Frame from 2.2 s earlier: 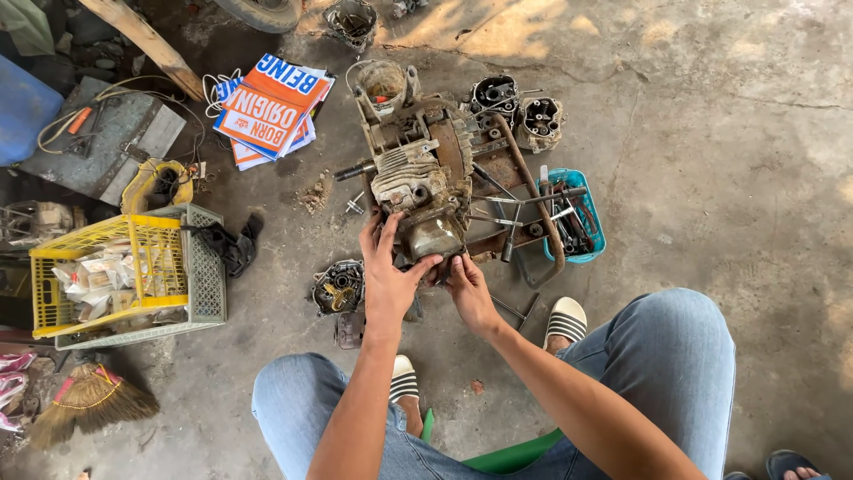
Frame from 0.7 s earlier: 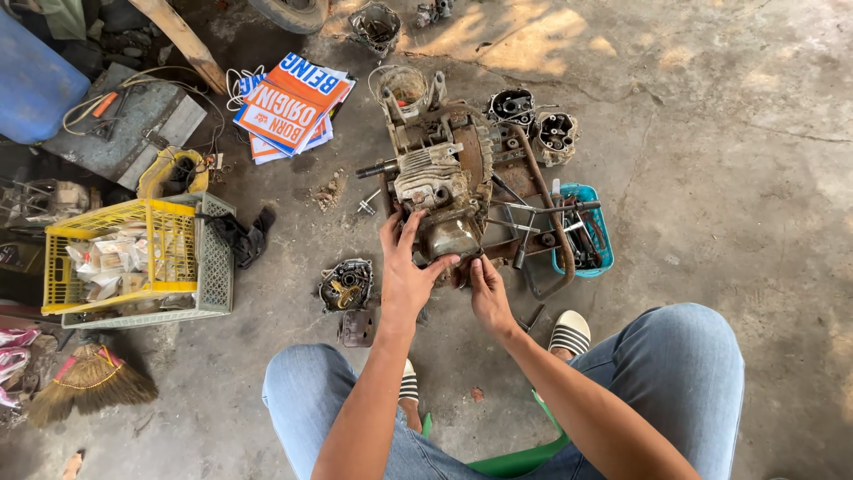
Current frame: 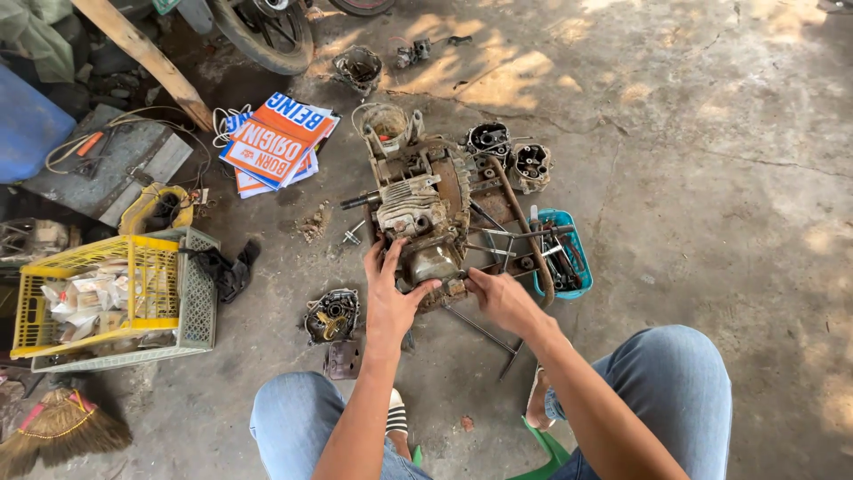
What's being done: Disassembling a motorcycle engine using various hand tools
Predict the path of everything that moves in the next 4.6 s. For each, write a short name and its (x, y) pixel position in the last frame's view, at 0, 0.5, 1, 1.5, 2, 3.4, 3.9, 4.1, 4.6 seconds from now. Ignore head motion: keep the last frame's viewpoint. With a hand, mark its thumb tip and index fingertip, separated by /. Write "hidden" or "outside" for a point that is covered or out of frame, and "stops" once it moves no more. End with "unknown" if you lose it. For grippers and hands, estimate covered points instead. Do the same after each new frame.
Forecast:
small dark metal wrench: (473, 273) (474, 276) (450, 302) (445, 297) (441, 299) (441, 297) (465, 274) (467, 274) (479, 279)
right hand: (468, 286)/(471, 290) (467, 278)/(480, 287) (457, 289)/(446, 293) (455, 286)/(445, 288) (454, 286)/(442, 287) (456, 291)/(445, 283) (469, 284)/(468, 279) (467, 279)/(468, 280) (476, 284)/(465, 293)

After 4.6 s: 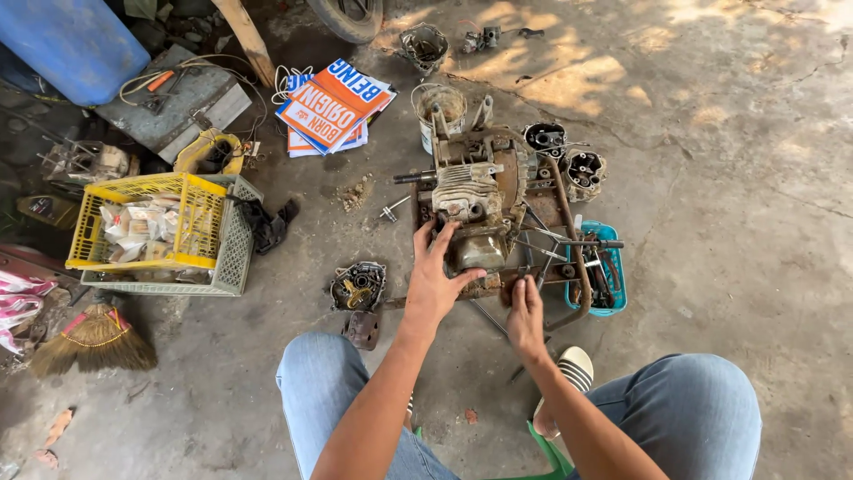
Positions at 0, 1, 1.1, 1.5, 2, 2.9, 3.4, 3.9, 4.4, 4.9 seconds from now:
small dark metal wrench: (521, 276) (480, 283) (479, 282) (504, 277) (514, 271) (474, 286) (484, 278) (515, 265) (529, 257) (474, 280)
right hand: (517, 280)/(504, 287) (490, 280)/(478, 278) (490, 279)/(477, 276) (494, 283)/(488, 291) (517, 279)/(515, 281) (486, 286)/(475, 281) (489, 273)/(477, 274) (521, 273)/(520, 271) (529, 265)/(525, 266) (489, 276)/(487, 284)

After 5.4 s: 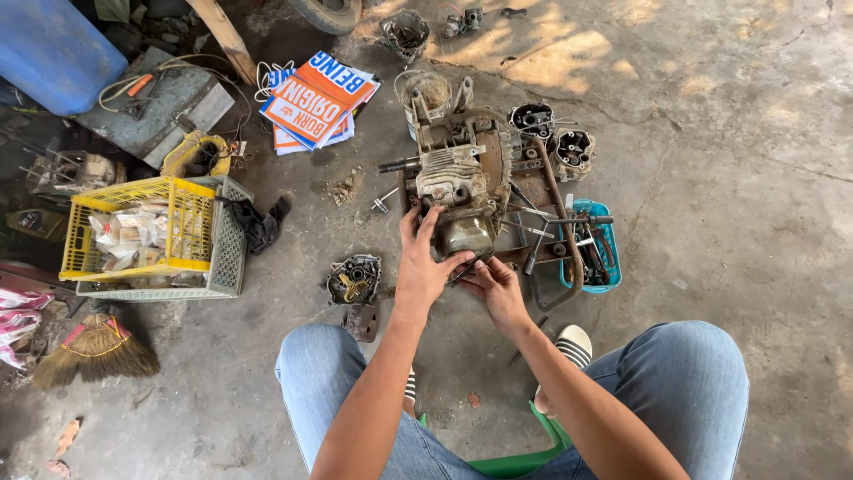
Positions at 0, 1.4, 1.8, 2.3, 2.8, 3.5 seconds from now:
small dark metal wrench: (464, 271) (462, 271) (466, 273) (473, 272) (504, 247) (468, 271)
right hand: (478, 261)/(469, 255) (475, 267)/(470, 261) (480, 269)/(474, 262) (484, 266)/(478, 261) (512, 255)/(508, 258) (482, 268)/(478, 267)

